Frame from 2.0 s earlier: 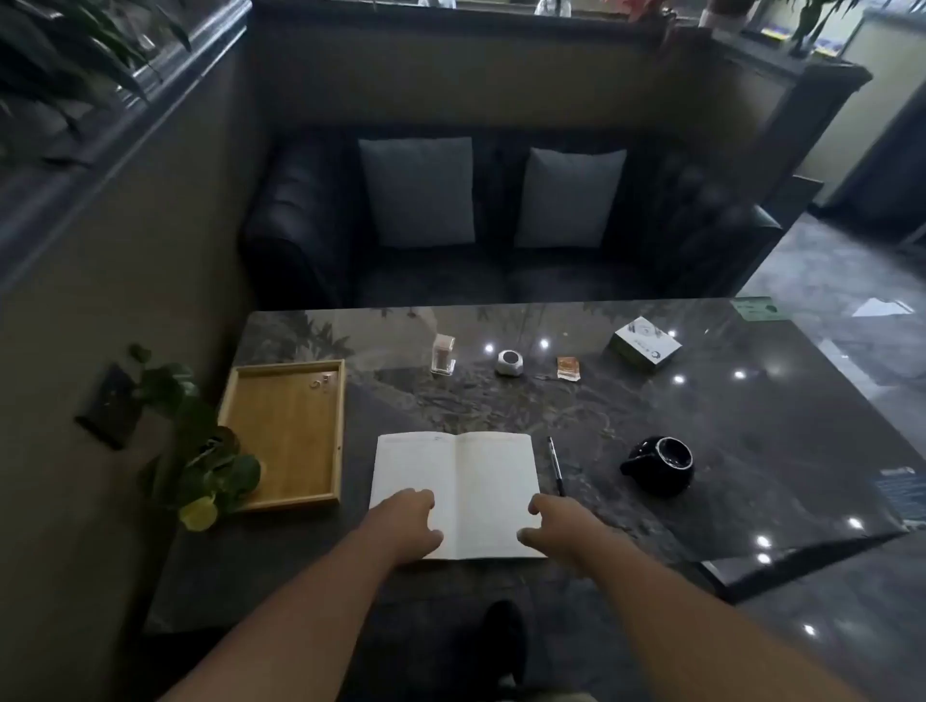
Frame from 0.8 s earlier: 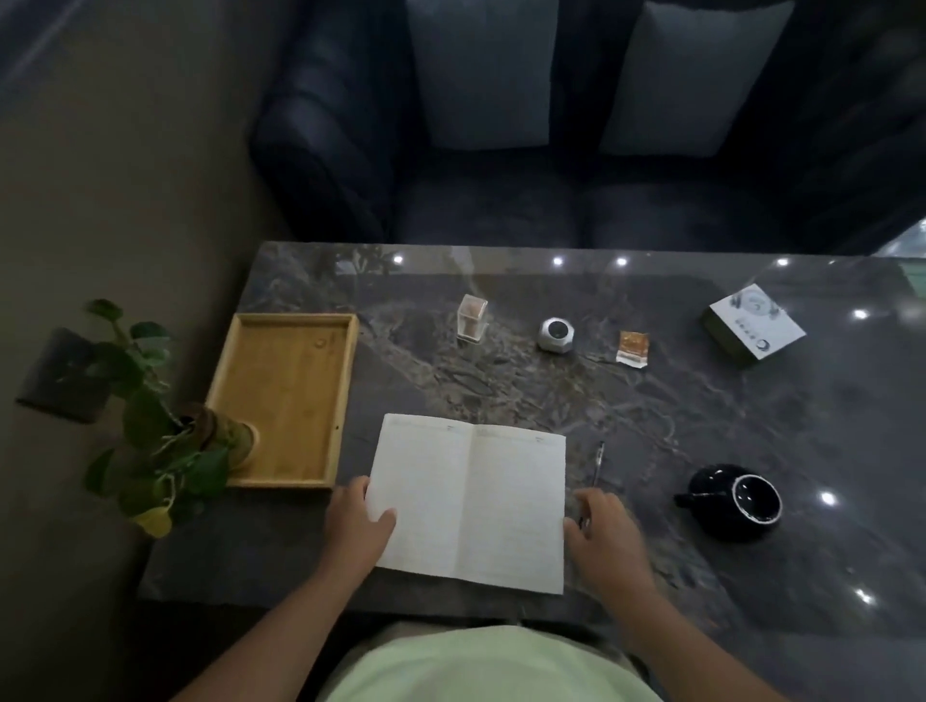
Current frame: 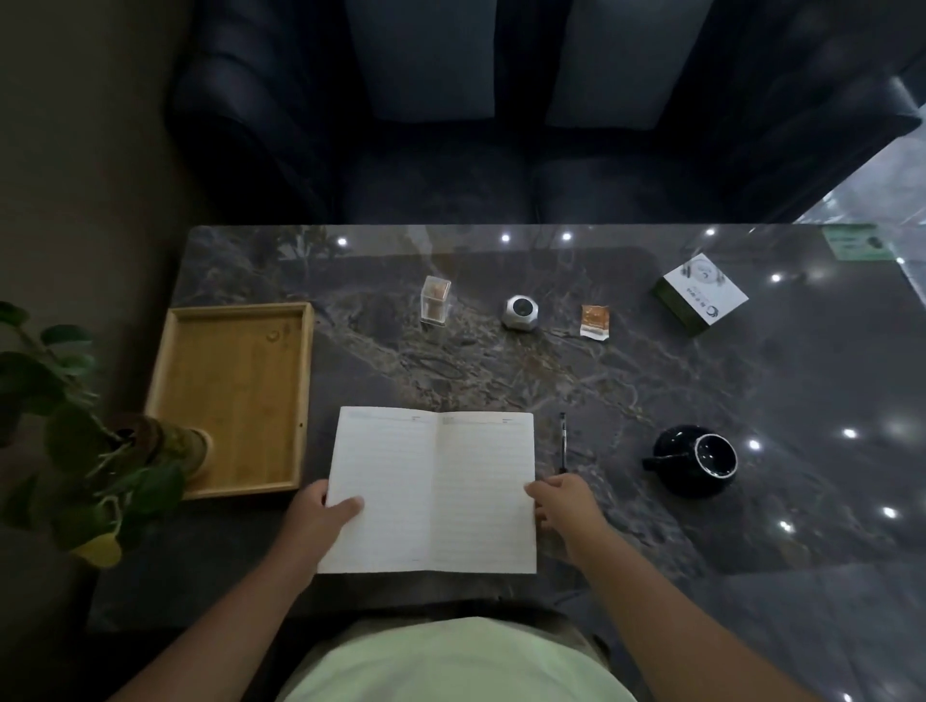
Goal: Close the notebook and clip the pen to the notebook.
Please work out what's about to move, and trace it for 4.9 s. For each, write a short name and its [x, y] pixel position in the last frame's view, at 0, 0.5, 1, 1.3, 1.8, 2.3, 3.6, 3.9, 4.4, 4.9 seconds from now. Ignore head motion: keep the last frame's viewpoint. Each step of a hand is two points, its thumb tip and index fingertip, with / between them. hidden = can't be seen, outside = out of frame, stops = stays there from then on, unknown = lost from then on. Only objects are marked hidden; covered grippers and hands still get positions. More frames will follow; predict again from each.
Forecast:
brown notebook with lined pages: [433, 492] [436, 493] [432, 495] [432, 497] [435, 446] [447, 452] [459, 459] [471, 476] [451, 484] [421, 492]
left hand: [360, 496]/[352, 487] [382, 518]/[379, 502] [365, 516]/[367, 499] [368, 517]/[365, 497] [314, 418]/[395, 432] [401, 423]/[436, 433] [458, 452]/[468, 422] [471, 471]/[472, 438] [451, 479]/[441, 446] [429, 498]/[400, 455]
right hand: [528, 488]/[527, 499] [480, 491]/[482, 494] [496, 501]/[494, 492] [499, 501]/[491, 487] [506, 455]/[501, 449] [475, 445]/[468, 435] [495, 416]/[483, 400] [506, 438]/[493, 426] [579, 418]/[576, 422] [558, 433]/[575, 449]

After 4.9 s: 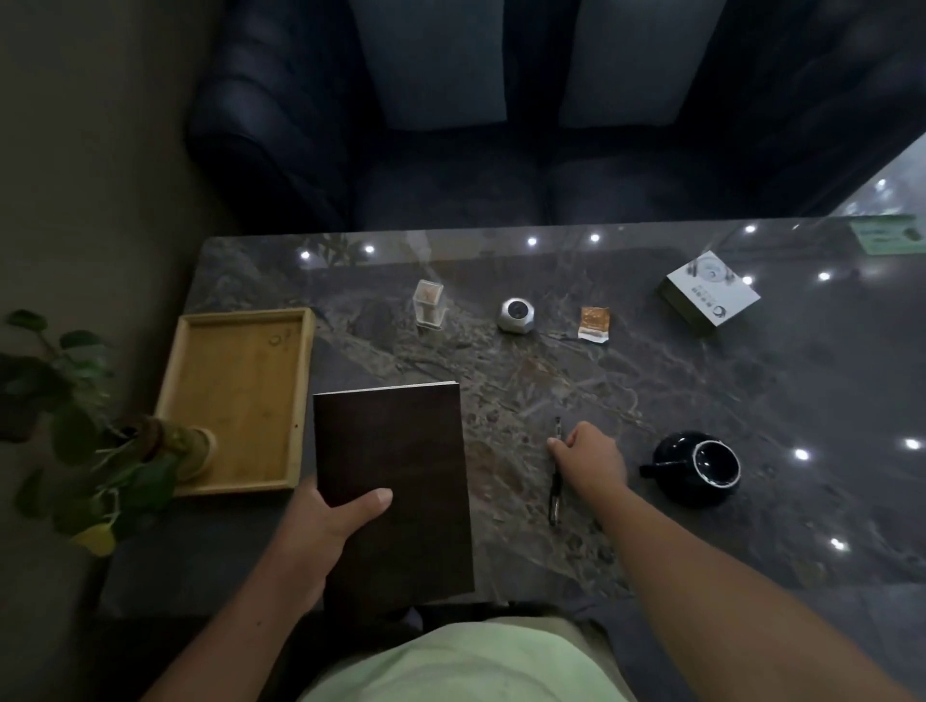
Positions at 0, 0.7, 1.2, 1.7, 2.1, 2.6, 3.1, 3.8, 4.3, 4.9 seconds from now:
brown notebook with lined pages: [394, 492] [416, 496] [431, 502] [435, 495] [438, 490] [442, 488] [444, 491] [465, 513] stops
black and clear pen: [557, 472] [579, 424] [615, 332] [480, 326] [452, 329] [457, 320] [425, 318] [413, 354] [392, 329] hidden
left hand: [397, 498]/[375, 455] [417, 496]/[392, 460] [427, 505]/[405, 471] [420, 504]/[410, 473] [418, 496]/[412, 468] [426, 492]/[423, 459] [438, 490]/[432, 454] [462, 505]/[451, 455] [460, 494]/[451, 452] [460, 504]/[462, 464]
right hand: [551, 437]/[568, 453] [584, 394]/[589, 405] [620, 296]/[623, 294] [526, 272]/[546, 242] [509, 279]/[529, 248] [503, 278]/[528, 240] [457, 281]/[490, 237] [430, 314]/[454, 284] [409, 330]/[431, 305] [408, 343]/[412, 351]

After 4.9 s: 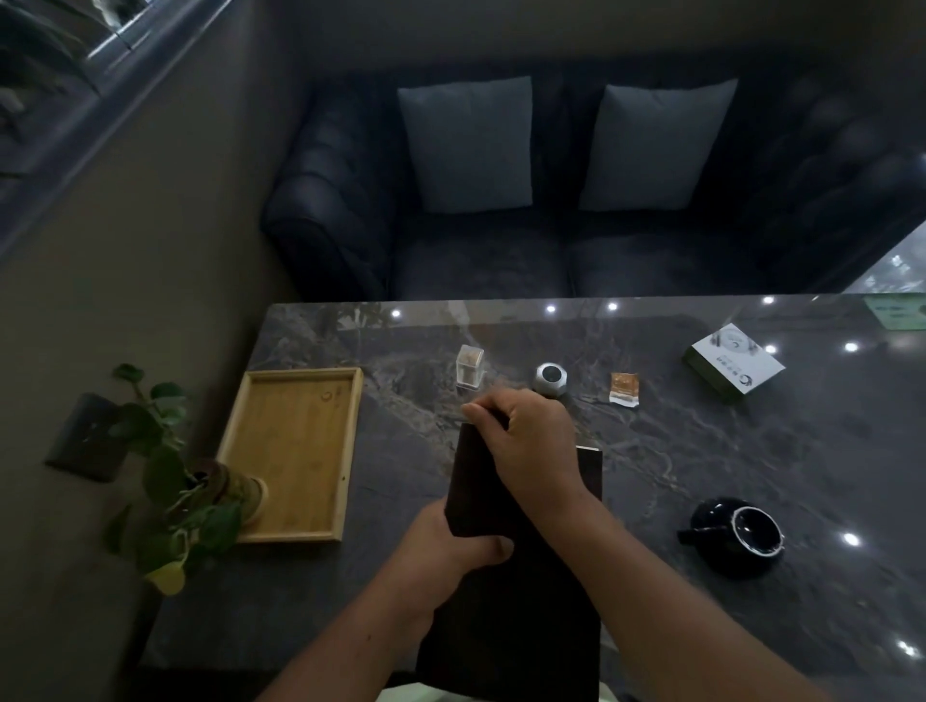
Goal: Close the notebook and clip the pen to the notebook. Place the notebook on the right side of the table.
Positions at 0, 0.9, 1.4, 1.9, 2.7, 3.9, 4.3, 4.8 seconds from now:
brown notebook with lined pages: [518, 564] [499, 560] [482, 540] [520, 558] outside outside outside outside
left hand: [515, 553]/[515, 515] [496, 537]/[496, 505] [476, 522]/[477, 487] [516, 547]/[524, 503] outside outside outside outside
right hand: [468, 401]/[470, 409] [442, 425]/[441, 417] [454, 423]/[488, 426] [546, 516]/[563, 508] outside outside outside outside

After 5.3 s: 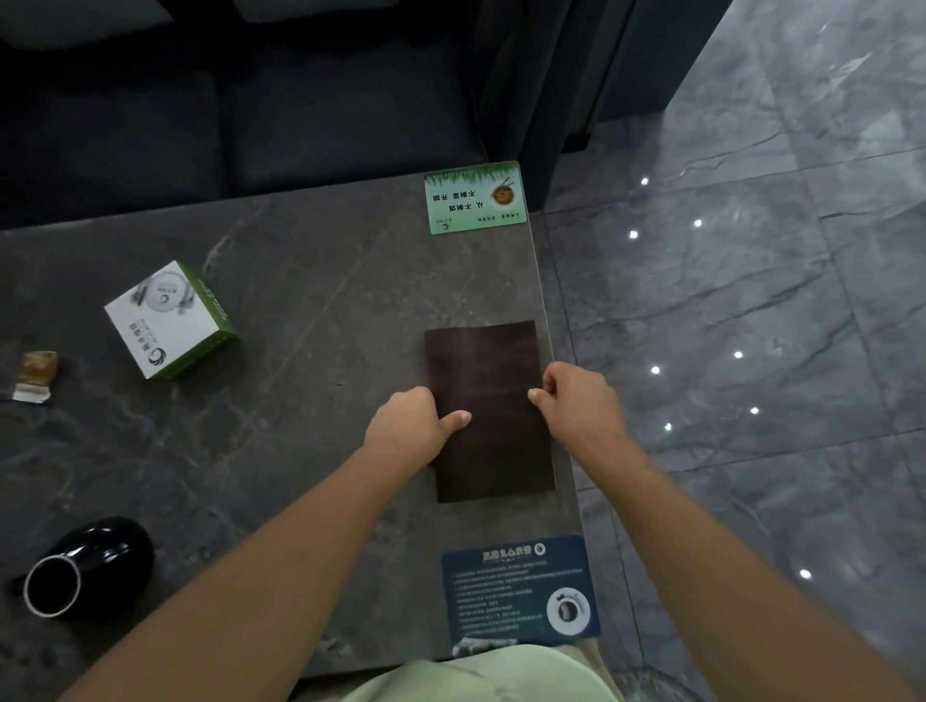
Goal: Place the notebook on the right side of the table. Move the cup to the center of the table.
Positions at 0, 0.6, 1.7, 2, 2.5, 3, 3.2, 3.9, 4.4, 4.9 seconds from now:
left hand: [467, 411]/[430, 420] [465, 410]/[430, 421] [469, 443]/[427, 430] [444, 479]/[410, 432] [277, 616]/[274, 516] [45, 614]/[47, 557] outside outside outside outside
right hand: [531, 386]/[546, 396] [531, 388]/[549, 396] [531, 399]/[557, 393] [497, 435]/[544, 386] [376, 600]/[448, 511] [198, 567]/[249, 476] [108, 571]/[151, 487] outside/[6, 541] outside outside/[46, 561]

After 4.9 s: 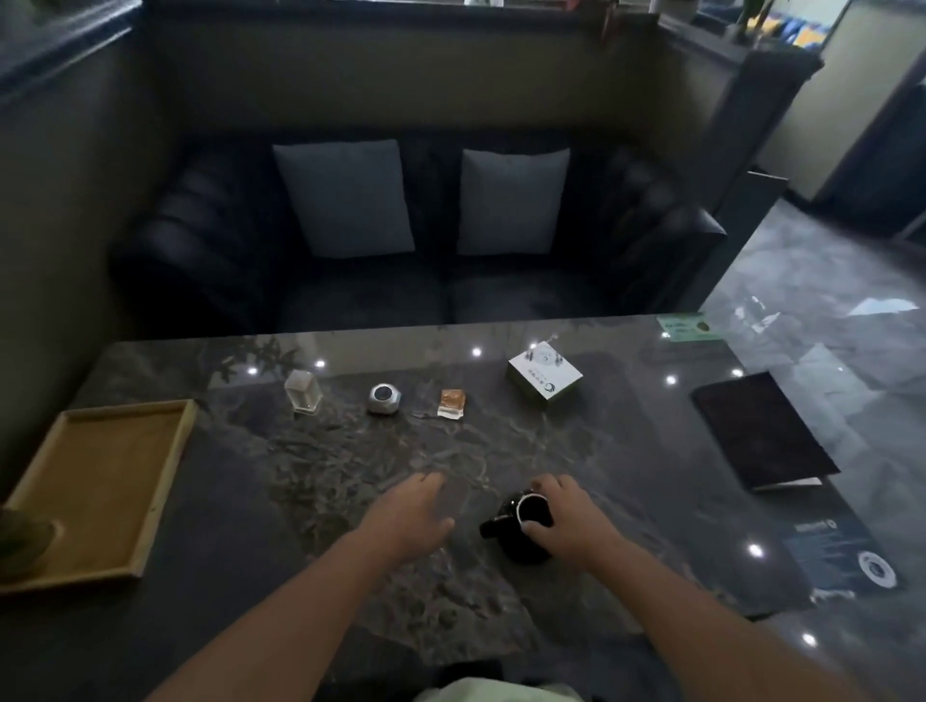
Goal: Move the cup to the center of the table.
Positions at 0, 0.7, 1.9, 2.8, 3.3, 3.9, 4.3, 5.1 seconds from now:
black cup with white interior: [524, 527] [524, 527] [524, 517] [519, 518] [514, 512] [508, 537] [513, 536] [505, 527]
left hand: [452, 516]/[442, 481] [446, 557]/[418, 495] [470, 579]/[417, 508] stops
right hand: [521, 522]/[533, 485] [523, 544]/[532, 464] [526, 558]/[538, 482] [515, 544]/[529, 490] [515, 517]/[521, 500] [512, 506]/[516, 540] [511, 491]/[515, 536] [489, 470]/[511, 528]

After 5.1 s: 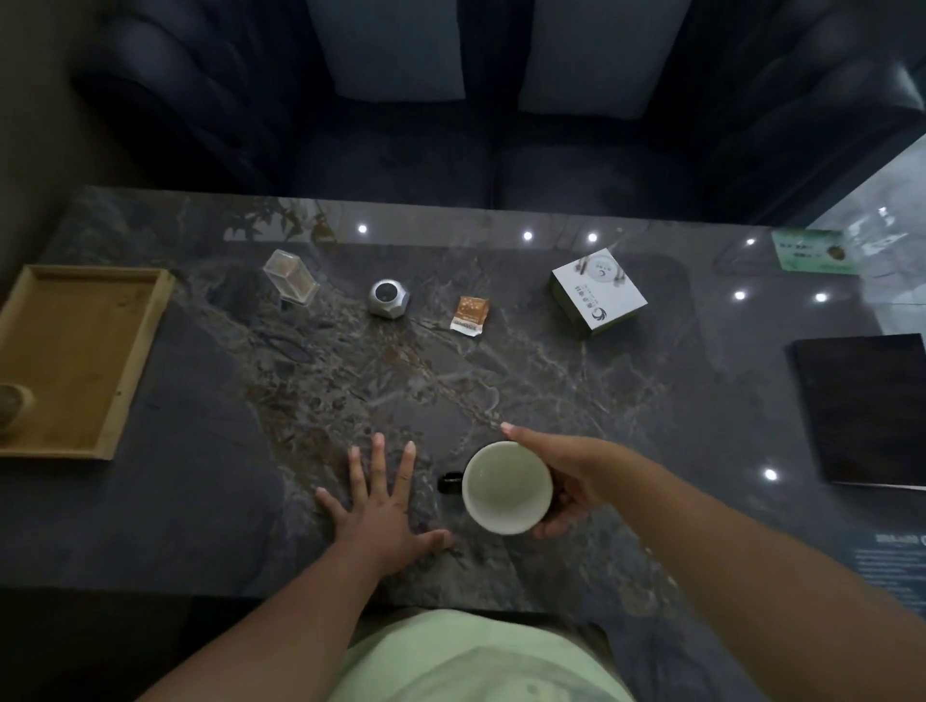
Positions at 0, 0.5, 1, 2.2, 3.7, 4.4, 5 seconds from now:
black cup with white interior: [506, 488] [506, 473] [504, 474] [502, 473] [350, 452] [102, 468] [118, 493]
left hand: [456, 537]/[408, 445] [458, 539]/[408, 447] [454, 541]/[407, 447] [465, 465]/[444, 447] [258, 471]/[337, 431] outside/[89, 443] [47, 486]/[108, 467]
right hand: [497, 425]/[514, 488] [504, 422]/[513, 483] [496, 421]/[510, 473] [537, 472]/[538, 458] [424, 450]/[402, 449] [171, 453]/[154, 458] [147, 488]/[169, 484]

